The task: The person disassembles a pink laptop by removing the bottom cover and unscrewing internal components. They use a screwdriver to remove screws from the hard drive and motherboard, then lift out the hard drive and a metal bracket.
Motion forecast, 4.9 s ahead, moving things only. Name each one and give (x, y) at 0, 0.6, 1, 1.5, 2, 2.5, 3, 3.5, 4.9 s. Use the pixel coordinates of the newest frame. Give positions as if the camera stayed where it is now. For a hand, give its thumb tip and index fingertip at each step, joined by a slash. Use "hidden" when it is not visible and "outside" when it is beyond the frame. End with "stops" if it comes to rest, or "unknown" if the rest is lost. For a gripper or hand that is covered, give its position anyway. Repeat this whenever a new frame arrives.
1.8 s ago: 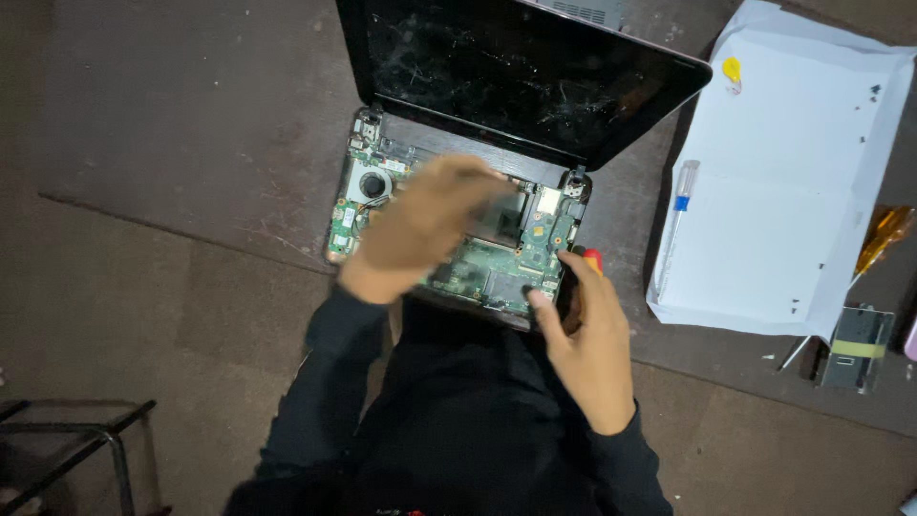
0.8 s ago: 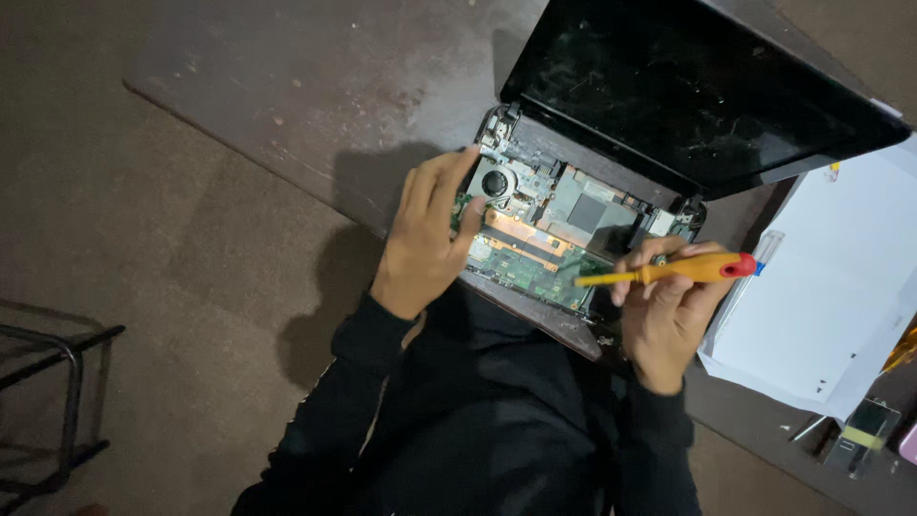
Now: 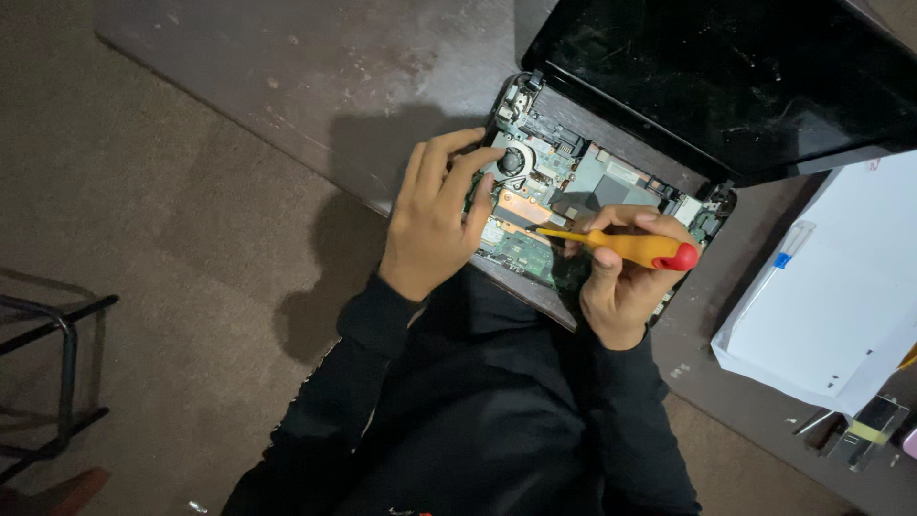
yellow screwdriver with red cap: (628, 247) (626, 248) (570, 231) (547, 272) (555, 229) (560, 249) (563, 237) (561, 243) (643, 207)
left hand: (488, 173)/(503, 152) (487, 173)/(503, 155) (492, 183)/(516, 166) (548, 249)/(559, 229) (547, 249)/(573, 209) (561, 247)/(591, 208) (551, 240)/(565, 229) (553, 235)/(556, 217) (552, 237)/(556, 236)
right hand: (600, 250)/(636, 222) (602, 250)/(634, 225) (548, 242)/(575, 213) (553, 307)/(540, 255) (615, 249)/(602, 230) (625, 241)/(570, 240) (580, 260)/(575, 235) (579, 276)/(576, 251) (685, 222)/(723, 163)

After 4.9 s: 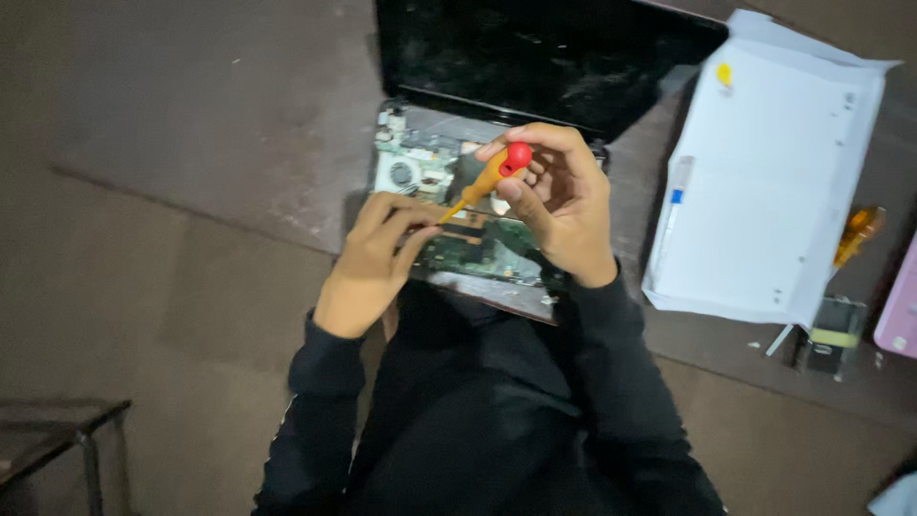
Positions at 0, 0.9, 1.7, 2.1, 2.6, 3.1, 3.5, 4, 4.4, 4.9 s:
yellow screwdriver with red cap: (487, 179) (508, 264) (565, 286) (744, 232) (749, 167) (844, 193) (605, 218) (466, 182) (460, 197) (462, 200)
tiny metal screw: (437, 224) (395, 189) (519, 272) (696, 219) (712, 167) hidden hidden hidden hidden hidden
left hand: (436, 227)/(438, 225) (397, 189)/(395, 191) (519, 260)/(516, 275) (531, 270)/(517, 264) (532, 271)/(516, 262) (411, 206)/(399, 214) (382, 224)/(373, 194) (374, 229)/(376, 215) stops
right hand: (506, 179)/(519, 125) (489, 285)/(489, 239) (521, 274)/(517, 274) (690, 221)/(687, 230) (717, 162)/(731, 183) (810, 165)/(813, 182) (650, 191)/(606, 200) (448, 189)/(462, 141) (441, 206)/(454, 158) (447, 203)/(458, 158)

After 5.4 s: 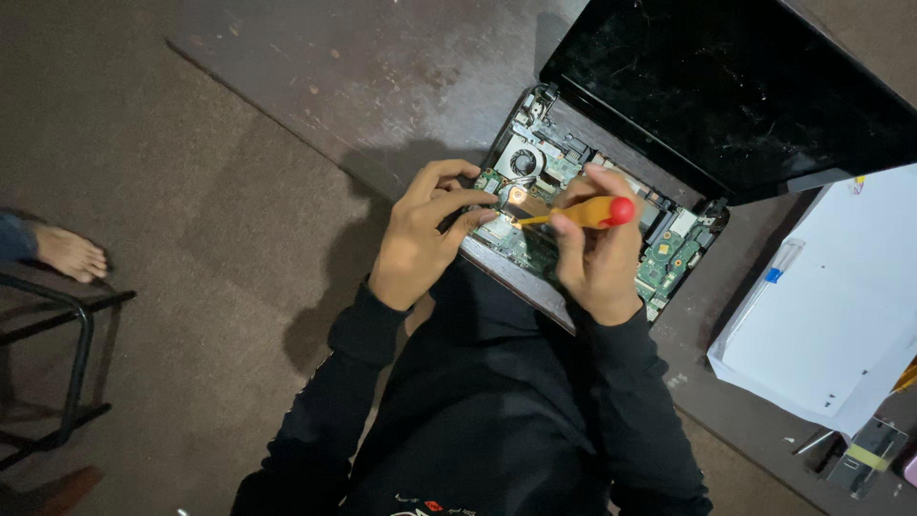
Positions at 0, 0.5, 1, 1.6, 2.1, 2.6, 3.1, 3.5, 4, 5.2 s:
yellow screwdriver with red cap: (583, 215) (559, 197) (560, 188) (546, 195) (541, 224) (540, 224) (553, 220) (553, 221) (556, 208) (594, 216)
left hand: (491, 210)/(495, 199) (491, 215)/(499, 199) (520, 217)/(527, 213) (514, 212)/(526, 219) (519, 222)/(542, 175) (529, 238)/(550, 181) (550, 242)/(541, 209) (550, 238)/(556, 213) (547, 239)/(563, 192) (517, 234)/(530, 203)
right hand: (557, 209)/(590, 165) (547, 199)/(568, 150) (549, 204)/(575, 146) (539, 216)/(555, 163) (582, 216)/(542, 219) (576, 207)/(539, 221) (527, 243)/(545, 202) (542, 232)/(545, 194) (541, 238)/(540, 183) (563, 222)/(593, 154)

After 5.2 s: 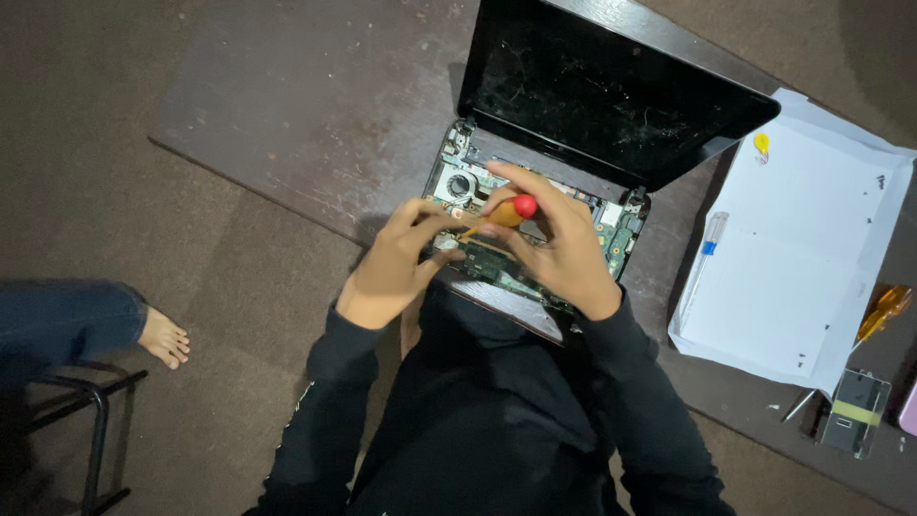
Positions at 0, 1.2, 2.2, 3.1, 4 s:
yellow screwdriver with red cap: (502, 216) (585, 184) (585, 325) (601, 199) (548, 200)
tiny metal screw: hidden (477, 230) hidden (753, 230) (753, 230)
left hand: (460, 248)/(465, 219) (476, 240)/(474, 237) (776, 214)/(773, 225) (429, 174)/(446, 167) (428, 177)/(449, 180)
right hand: (481, 227)/(484, 165) (576, 206)/(575, 179) (576, 336)/(584, 298) (584, 199)/(583, 195) (533, 198)/(541, 189)

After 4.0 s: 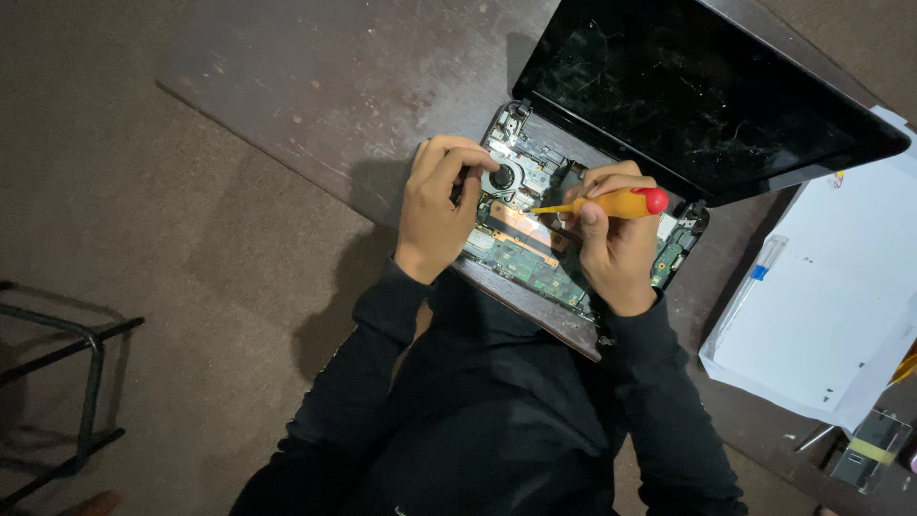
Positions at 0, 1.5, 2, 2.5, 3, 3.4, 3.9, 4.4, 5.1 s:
yellow screwdriver with red cap: (608, 205) (568, 197) (574, 171) (575, 171) (544, 197) (556, 203) (561, 215) (567, 200) (566, 199)
left hand: (473, 162)/(497, 169) (499, 181)/(536, 158) (534, 186)/(548, 136) (525, 188)/(549, 185) (511, 197)/(533, 207) (534, 204)/(539, 206) (548, 219)/(521, 213) (549, 213)/(544, 198) (542, 214)/(540, 196)
right hand: (592, 201)/(599, 190) (565, 202)/(552, 193) (552, 188)/(562, 175) (554, 187)/(579, 159) (544, 220)/(552, 174) (576, 221)/(549, 218) (533, 229)/(547, 197) (559, 210)/(557, 183) (552, 224)/(558, 184)

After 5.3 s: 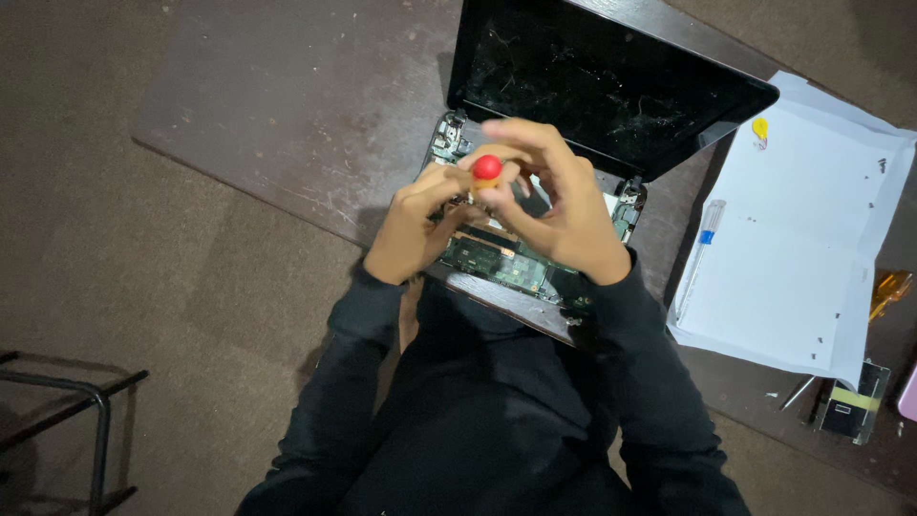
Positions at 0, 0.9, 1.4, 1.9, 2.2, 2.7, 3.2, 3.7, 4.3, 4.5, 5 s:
yellow screwdriver with red cap: (484, 179) (544, 172) (567, 305) (556, 311) (565, 308) (659, 288) (586, 224) (597, 240) (564, 237) (560, 233) (553, 225)
tiny metal screw: hidden (477, 207) (547, 208) hidden hidden hidden (747, 222) stops
left hand: (474, 204)/(483, 198) (473, 210)/(476, 206) (544, 212)/(543, 214) (783, 213)/(775, 228) (784, 207)/(802, 217) (493, 204)/(509, 198) (462, 243)/(453, 208) (462, 243)/(451, 208) (467, 262)/(454, 200) (471, 267)/(476, 197) (573, 256)/(579, 242)
right hand: (483, 190)/(478, 143) (551, 176)/(572, 136) (546, 314)/(557, 276) (548, 328)/(562, 295) (558, 324)/(564, 293) (684, 278)/(642, 274) (564, 221)/(578, 211) (581, 232)/(594, 224) (531, 232)/(551, 226) (534, 235)/(542, 221) (534, 251)/(560, 226)

